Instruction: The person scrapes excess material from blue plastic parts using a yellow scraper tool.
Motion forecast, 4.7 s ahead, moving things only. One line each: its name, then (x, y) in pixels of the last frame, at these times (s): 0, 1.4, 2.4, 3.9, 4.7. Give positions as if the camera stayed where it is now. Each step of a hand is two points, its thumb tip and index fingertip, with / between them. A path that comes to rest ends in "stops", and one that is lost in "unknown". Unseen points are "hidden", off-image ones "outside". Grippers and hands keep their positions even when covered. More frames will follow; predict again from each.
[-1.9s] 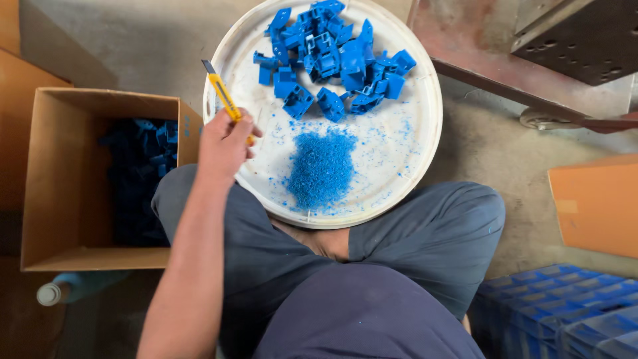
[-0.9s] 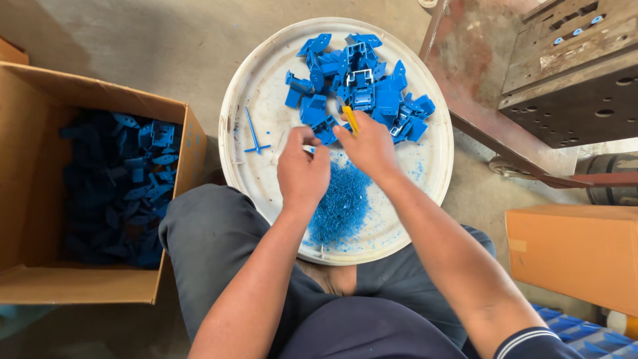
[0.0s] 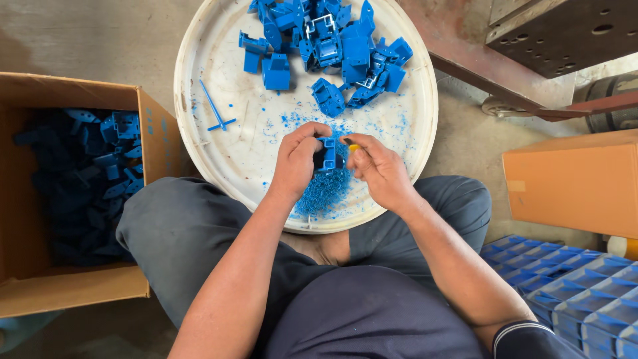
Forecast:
yellow utility knife scraper: (354, 148) (345, 159) hidden (347, 154) (347, 156)
blue plastic part: (327, 154) (326, 168) (327, 163) (327, 158) (331, 159)
left hand: (317, 142)/(330, 138) (322, 125)/(319, 133) (320, 126)/(316, 134) (318, 127)/(323, 150) (321, 126)/(324, 149)
right hand: (357, 151)/(347, 137) (317, 195)/(340, 160) (315, 188)/(350, 186) (319, 175)/(348, 159) (316, 182)/(349, 161)

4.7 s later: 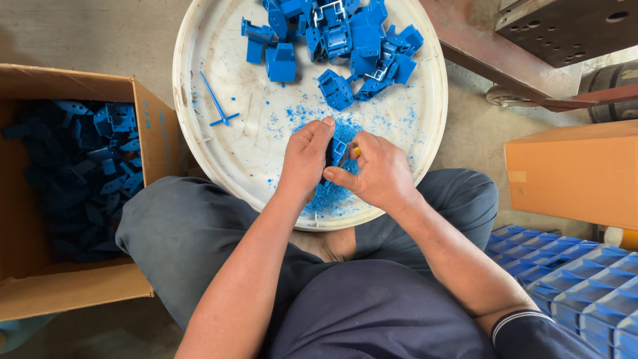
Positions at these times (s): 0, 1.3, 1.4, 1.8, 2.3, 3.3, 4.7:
blue plastic part: (337, 153) (336, 153) (336, 154) (326, 145) (332, 150) (333, 143) (327, 136)
left hand: (329, 120)/(331, 144) (329, 121)/(327, 148) (326, 121)/(324, 148) (306, 120)/(310, 137) (313, 120)/(315, 127) (313, 117)/(316, 125) (327, 137)/(321, 122)
right hand: (323, 178)/(357, 156) (323, 176)/(353, 162) (326, 177)/(355, 167) (325, 171)/(351, 153) (324, 170)/(348, 152) (327, 161)/(351, 153) (327, 158)/(346, 167)

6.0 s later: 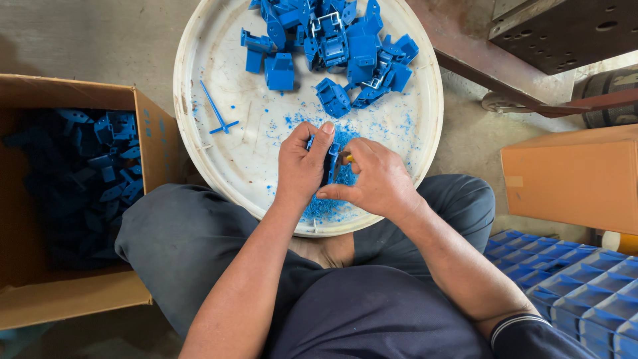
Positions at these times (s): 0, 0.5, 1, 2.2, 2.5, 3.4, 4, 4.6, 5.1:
yellow utility knife scraper: (349, 159) (348, 159) (344, 162) (344, 162) (343, 166) (340, 169) (337, 176) (345, 163) (344, 164)
blue plastic part: (329, 160) (328, 161) (328, 162) (327, 160) (328, 158) (327, 158) (326, 157) (316, 148) (318, 145)
left hand: (330, 127)/(324, 149) (330, 127)/(323, 150) (330, 126)/(323, 148) (326, 125)/(321, 147) (326, 124)/(321, 146) (324, 123)/(318, 146) (322, 122)/(316, 145) (295, 121)/(300, 127) (295, 125)/(301, 125)
right hand: (319, 200)/(349, 161) (318, 201)/(351, 164) (319, 196)/(346, 165) (319, 191)/(342, 168) (313, 191)/(345, 167) (309, 192)/(345, 173) (310, 190)/(340, 180) (318, 174)/(342, 171) (319, 165)/(341, 169)

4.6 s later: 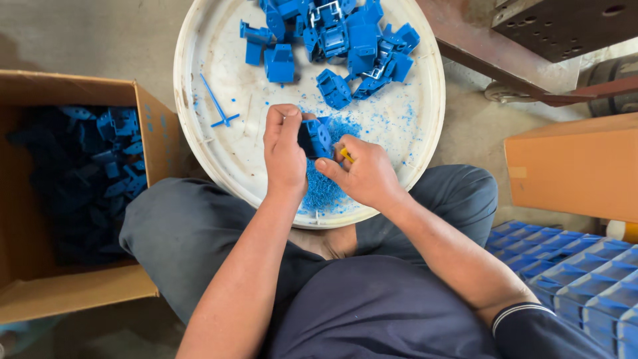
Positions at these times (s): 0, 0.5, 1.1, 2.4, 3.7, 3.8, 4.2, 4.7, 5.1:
yellow utility knife scraper: (346, 154) (344, 155) hidden (349, 152) (340, 150) (339, 149) (344, 148) (358, 149) (361, 145)
blue plastic part: (316, 139) (318, 136) (315, 137) (316, 140) (315, 139) (313, 138) (311, 141) (320, 149) (323, 150)
left hand: (295, 112)/(299, 118) (295, 115)/(301, 116) (295, 107)/(305, 113) (305, 105)/(307, 119) (315, 108)/(308, 126) (314, 107)/(305, 127) (310, 106)/(303, 131) (324, 116)/(311, 138) (326, 116)/(312, 138)
right hand: (318, 165)/(343, 162) (319, 156)/(342, 161) (353, 131)/(351, 137) (324, 168)/(336, 146) (312, 172)/(338, 151) (310, 172)/(336, 150) (313, 170)/(338, 149) (314, 180)/(340, 156) (319, 182)/(348, 167)

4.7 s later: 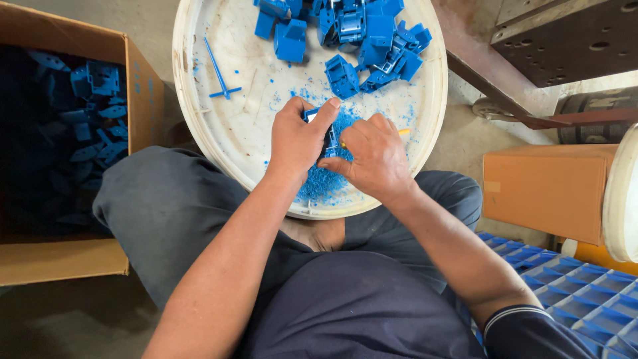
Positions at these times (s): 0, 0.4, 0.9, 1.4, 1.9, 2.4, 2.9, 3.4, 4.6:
yellow utility knife scraper: (367, 141) (370, 136) (363, 145) (354, 152) (364, 135) (353, 145) (349, 153) (341, 167) (338, 167)
blue plastic part: (327, 136) (329, 137) (333, 135) (332, 138) (332, 134) (330, 149) (330, 152) (327, 149) (323, 147)
left hand: (336, 102)/(318, 123) (338, 102)/(320, 122) (340, 100)/(331, 115) (339, 96)/(328, 114) (327, 101)/(329, 93) (343, 109)/(341, 107) (345, 112)/(341, 107) (339, 108)/(334, 102) (333, 106)/(326, 101)
right hand: (318, 167)/(347, 146) (322, 169)/(354, 158) (317, 167)/(347, 148) (320, 165)/(350, 157) (344, 132)/(352, 130) (317, 188)/(345, 148) (316, 183)/(351, 156) (312, 178)/(347, 170) (310, 173)/(341, 169)

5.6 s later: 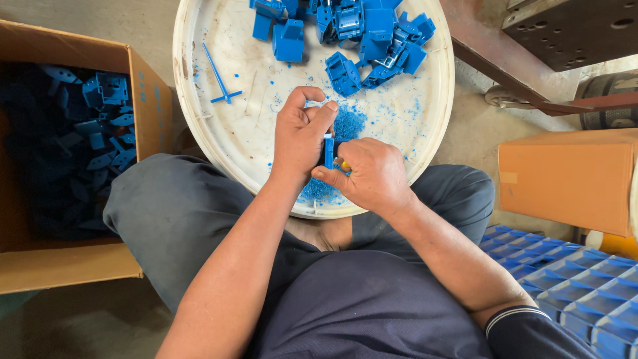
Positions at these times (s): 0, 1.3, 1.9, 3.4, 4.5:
yellow utility knife scraper: (345, 166) (373, 124) (366, 130) (350, 148) (360, 137)
blue plastic part: (327, 148) (338, 135) (341, 132) (339, 140) (342, 118)
left hand: (335, 107)/(326, 102) (328, 98)/(332, 121) (329, 99)/(330, 123) (333, 104)/(324, 135) (333, 113)/(329, 117)
right hand: (313, 177)/(347, 169) (336, 149)/(363, 125) (326, 163)/(361, 132) (318, 168)/(356, 155) (330, 145)/(353, 139)

